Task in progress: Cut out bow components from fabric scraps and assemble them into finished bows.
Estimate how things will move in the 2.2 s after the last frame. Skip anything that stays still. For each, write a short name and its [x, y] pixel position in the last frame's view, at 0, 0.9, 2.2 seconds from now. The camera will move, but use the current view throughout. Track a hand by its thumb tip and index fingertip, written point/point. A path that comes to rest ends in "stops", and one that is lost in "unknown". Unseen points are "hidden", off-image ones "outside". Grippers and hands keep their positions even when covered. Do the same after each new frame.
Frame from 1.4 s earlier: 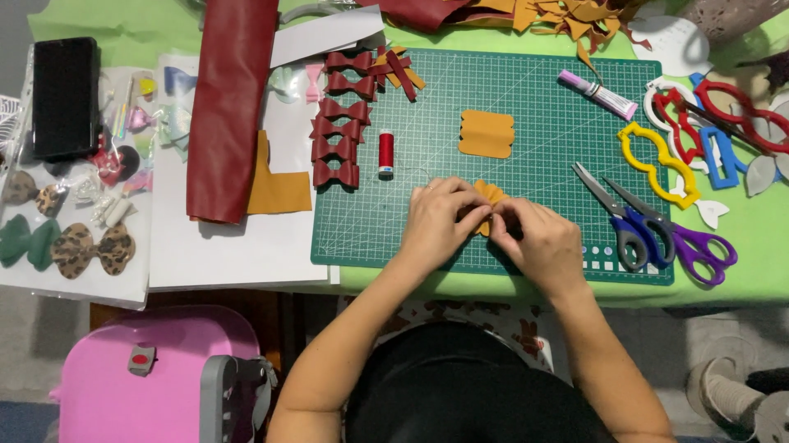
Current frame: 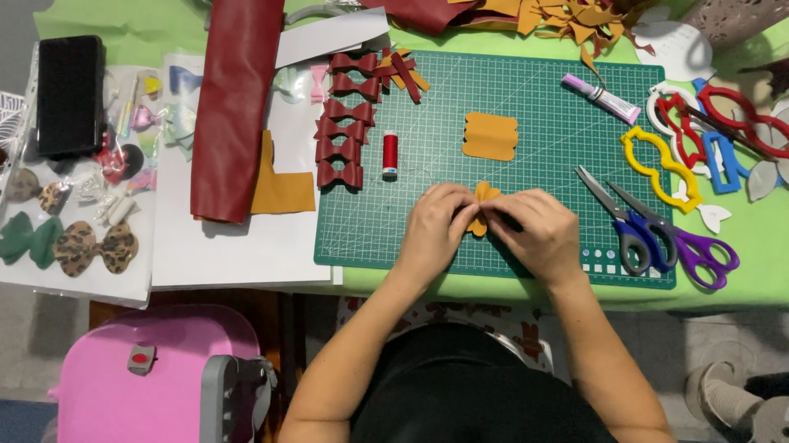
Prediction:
left hand: [478, 207]/[477, 210] [481, 211]/[478, 212] [462, 207]/[458, 215]
right hand: [487, 210]/[484, 204] [489, 209]/[489, 204] [497, 224]/[501, 221]

